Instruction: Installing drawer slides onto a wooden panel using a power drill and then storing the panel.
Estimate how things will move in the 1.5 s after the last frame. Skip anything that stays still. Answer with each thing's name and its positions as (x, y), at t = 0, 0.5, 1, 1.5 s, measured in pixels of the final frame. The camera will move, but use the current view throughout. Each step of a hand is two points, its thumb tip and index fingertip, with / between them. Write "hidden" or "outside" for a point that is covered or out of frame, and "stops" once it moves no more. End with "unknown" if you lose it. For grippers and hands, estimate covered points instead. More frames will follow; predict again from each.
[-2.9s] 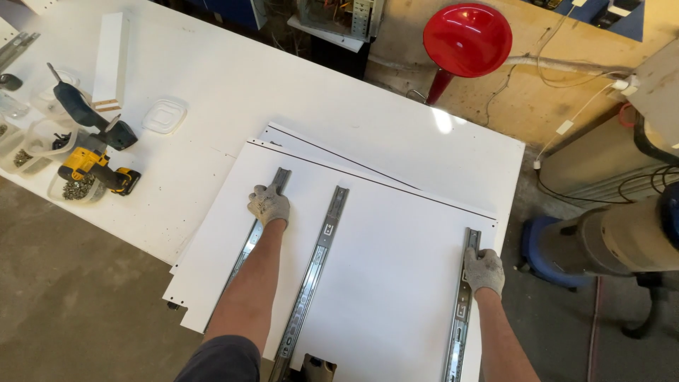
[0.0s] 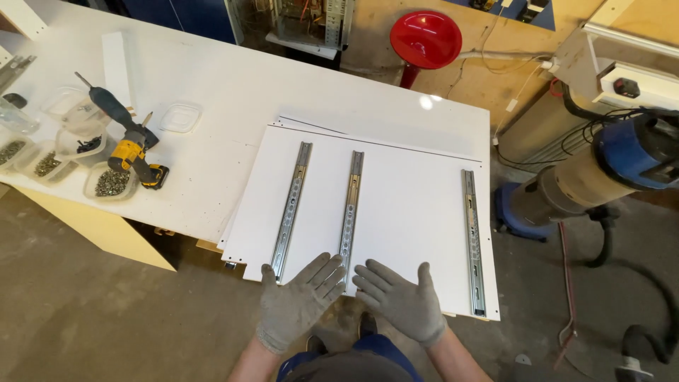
left hand: (262, 262)/(328, 256) (333, 276)/(320, 242) (296, 298)/(301, 283) (239, 278)/(246, 297)
right hand: (427, 259)/(368, 262) (353, 260)/(315, 264) (391, 250)/(386, 249) (542, 305)/(522, 301)

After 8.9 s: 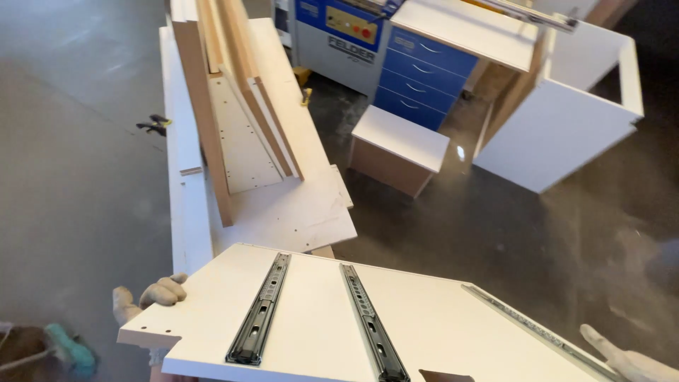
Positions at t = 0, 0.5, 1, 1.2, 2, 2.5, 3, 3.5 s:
white wooden panel with three drawer slides: (366, 311) (353, 201) (338, 167) (331, 165) (308, 149) (293, 143) (290, 140) (284, 162)
left hand: (119, 321)/(175, 346) (170, 312)/(218, 297) (208, 297)/(225, 284) (207, 286)/(233, 259) (184, 249)/(192, 253) (164, 241)/(164, 243) (163, 220)/(173, 219) (192, 270)/(189, 277)

